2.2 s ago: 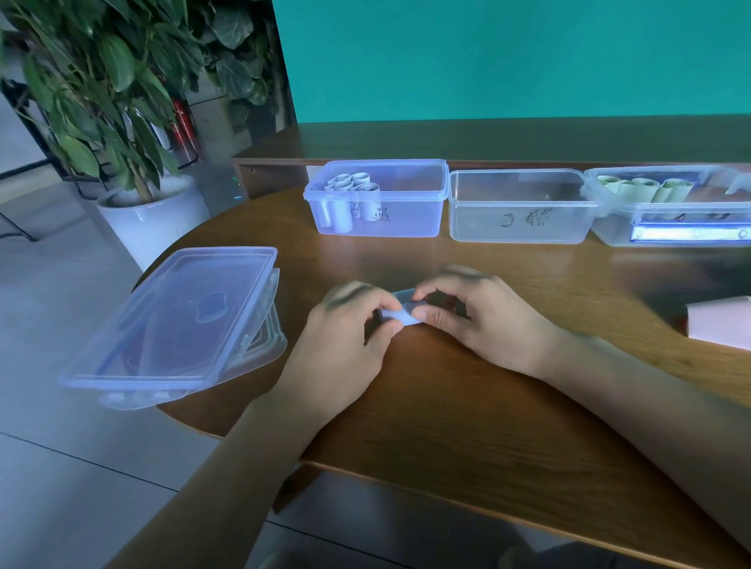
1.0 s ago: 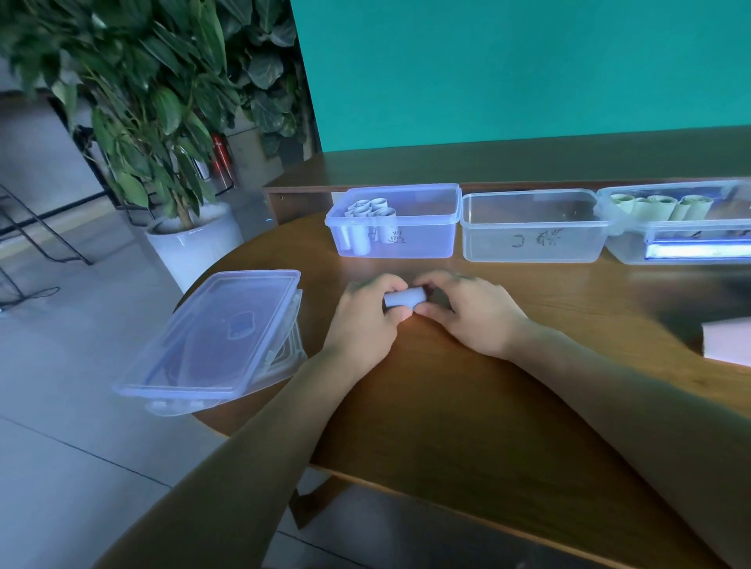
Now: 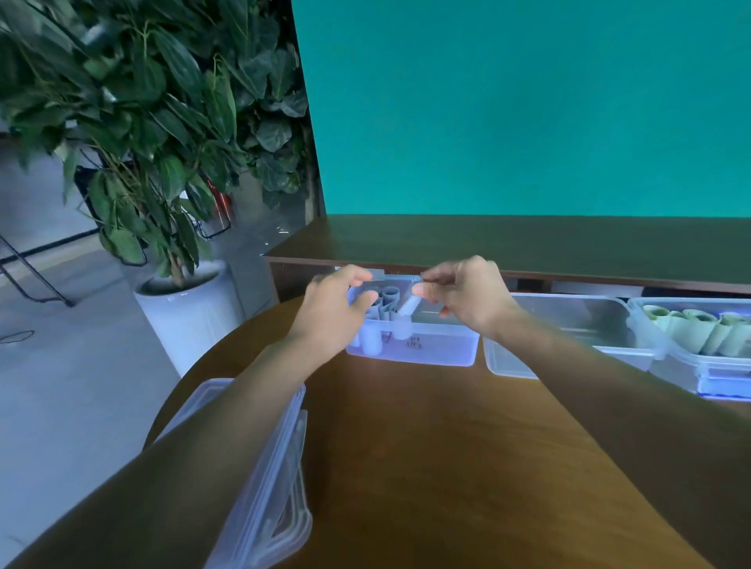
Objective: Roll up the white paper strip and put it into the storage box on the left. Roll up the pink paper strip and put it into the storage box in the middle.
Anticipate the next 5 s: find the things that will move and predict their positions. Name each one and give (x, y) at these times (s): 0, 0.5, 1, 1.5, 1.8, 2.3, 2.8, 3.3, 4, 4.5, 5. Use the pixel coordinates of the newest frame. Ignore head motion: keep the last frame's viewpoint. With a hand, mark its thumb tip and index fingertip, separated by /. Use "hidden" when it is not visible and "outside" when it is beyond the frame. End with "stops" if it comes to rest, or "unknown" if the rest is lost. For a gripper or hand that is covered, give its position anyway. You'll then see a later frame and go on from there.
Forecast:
white paper strip: (410, 305) (395, 311) (387, 323) (386, 331) (387, 333) (384, 333) hidden hidden hidden hidden hidden
pink paper strip: outside outside outside outside outside outside outside outside (692, 432) (687, 459) (503, 474)
left hand: (369, 292)/(370, 278) (367, 296)/(363, 286) (365, 296)/(359, 291) (365, 296)/(359, 291) (365, 295)/(359, 292) (363, 296)/(358, 293) (384, 297)/(386, 289) (675, 486)/(668, 450) outside (589, 546)/(575, 493) outside
right hand: (417, 288)/(423, 283) (396, 297)/(405, 293) (394, 322)/(398, 313) (391, 316)/(388, 319) (393, 321)/(396, 321) (376, 301)/(394, 321) (439, 284)/(450, 306) (749, 506)/outside outside (616, 567)/(598, 504) outside/(637, 548)

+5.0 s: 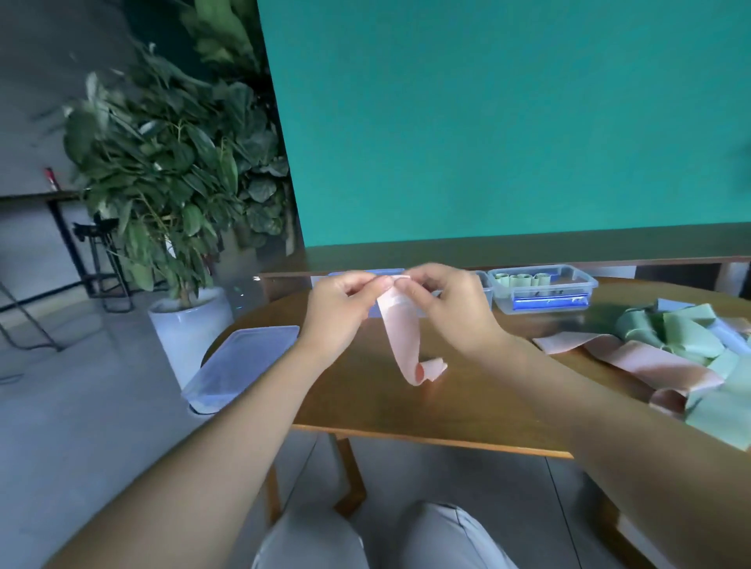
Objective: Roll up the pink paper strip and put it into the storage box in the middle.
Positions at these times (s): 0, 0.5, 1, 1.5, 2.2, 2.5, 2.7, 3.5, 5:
pink paper strip: (406, 346) (385, 359) (383, 372) (395, 340) (373, 327) (374, 330) (389, 341) (375, 322) (380, 346)
left hand: (385, 278)/(391, 284) (370, 222)/(371, 227) (363, 273)/(365, 275) (339, 263)/(341, 268) (289, 272)/(294, 282) (284, 311)/(285, 300) (307, 339)/(325, 330) (395, 358)/(399, 346) (391, 401)/(386, 399)
right hand: (403, 281)/(400, 282) (389, 226)/(390, 233) (380, 355)/(385, 359) (408, 346)/(406, 353) (423, 344)/(421, 344) (444, 321)/(447, 317) (440, 287)/(457, 290) (377, 288)/(383, 286) (406, 402)/(406, 397)

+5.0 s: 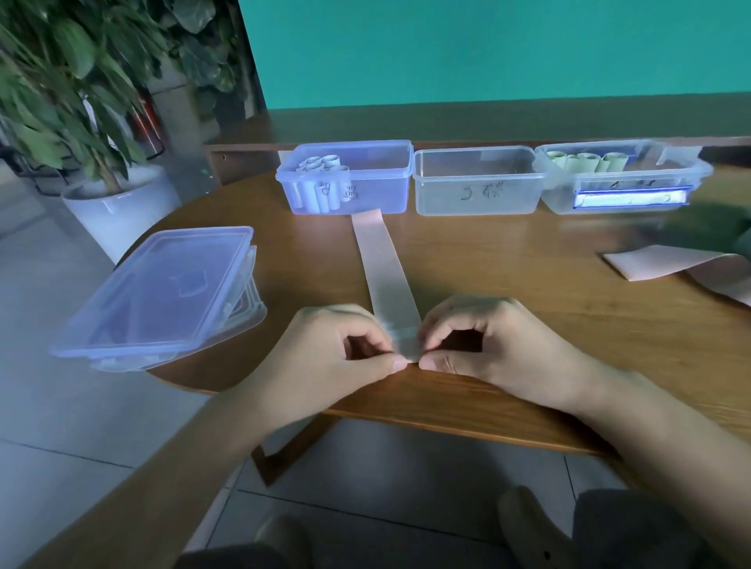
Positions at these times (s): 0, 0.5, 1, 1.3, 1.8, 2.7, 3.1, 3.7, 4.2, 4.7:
left hand: (401, 362)/(393, 358) (396, 346)/(383, 355) (399, 352)/(388, 353) (399, 366)/(395, 360) (400, 371)/(394, 367) (401, 360)/(391, 366) (392, 363)/(399, 363) (399, 356)/(391, 359) (391, 350)/(398, 350) (406, 354)/(407, 355)
right hand: (424, 364)/(424, 354) (423, 353)/(444, 360) (425, 361)/(425, 356) (427, 363)/(426, 357) (430, 370)/(429, 364) (421, 364)/(436, 363) (427, 368)/(417, 371) (417, 361)/(430, 362) (414, 349)/(430, 343) (419, 351)/(410, 352)

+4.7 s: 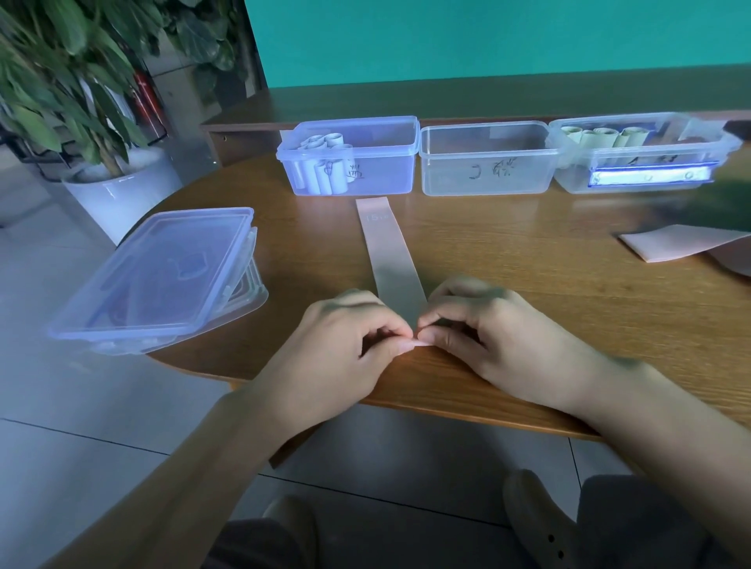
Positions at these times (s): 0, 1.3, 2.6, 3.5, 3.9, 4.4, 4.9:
pink paper strip: (392, 265) (388, 260) (385, 251) (383, 246) (382, 240) (382, 235) (381, 231)
left hand: (412, 337)/(412, 339) (399, 326)/(399, 308) (394, 307)/(400, 296) (379, 295)/(391, 276) (375, 285)/(386, 267) (378, 275)/(383, 258) (386, 269)/(387, 245)
right hand: (425, 334)/(416, 336) (426, 321)/(414, 320) (424, 311)/(399, 298) (420, 301)/(401, 285) (413, 282)/(397, 273) (411, 269)/(398, 264) (408, 261)/(394, 255)

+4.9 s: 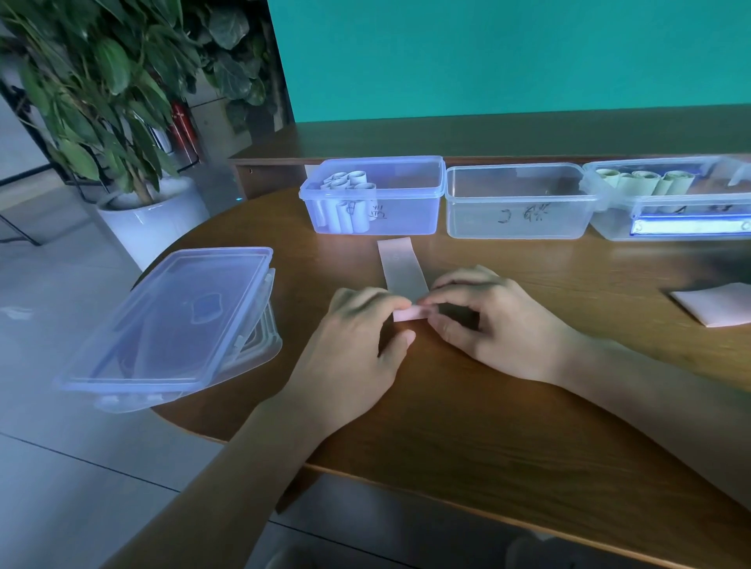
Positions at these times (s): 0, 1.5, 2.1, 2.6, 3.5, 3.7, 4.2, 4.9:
pink paper strip: (405, 282) (403, 266) (400, 262) (399, 256) (400, 245) (398, 242) (395, 237) (402, 240)
left hand: (409, 324)/(410, 296) (393, 281)/(405, 265) (387, 274)/(395, 251) (385, 263)/(395, 243) (384, 252)/(396, 236) (381, 245)/(394, 234) (393, 241)/(392, 224) (386, 233)/(394, 227)
right hand: (433, 316)/(418, 307) (423, 290)/(405, 271) (418, 280)/(398, 267) (416, 273)/(395, 256) (414, 258)/(397, 245) (415, 252)/(398, 242) (412, 243)/(403, 222) (416, 244)/(411, 223)

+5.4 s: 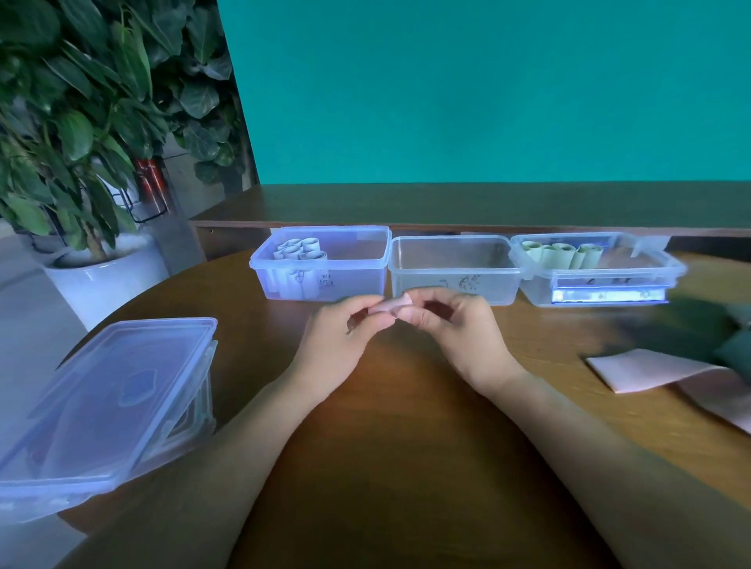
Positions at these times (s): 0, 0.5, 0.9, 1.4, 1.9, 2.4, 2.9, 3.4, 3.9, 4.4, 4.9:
pink paper strip: (391, 305) (438, 230) (414, 251) (402, 259) (400, 259) (401, 261) (401, 261) (401, 261) (401, 261) hidden hidden
pink paper strip: (686, 378) (686, 378) (686, 378) (686, 378) (686, 378) (686, 378) (686, 378) outside outside (629, 562) hidden
left hand: (390, 312)/(389, 296) (412, 262)/(396, 249) (410, 271)/(405, 261) (406, 272)/(404, 261) (406, 272)/(406, 260) (406, 270)/(402, 254) (490, 298)/(479, 275) (613, 363)/(626, 355) (568, 338)/(577, 334) (515, 268)/(528, 286) (428, 52)/(424, 57)
right hand: (402, 311)/(400, 301) (444, 219)/(439, 231) (417, 249)/(422, 251) (409, 258)/(412, 255) (406, 257)/(410, 255) (415, 249)/(418, 249) (534, 297)/(539, 307) (657, 365)/(658, 391) (612, 370)/(610, 362) (548, 297)/(545, 278) (540, 4)/(517, 79)

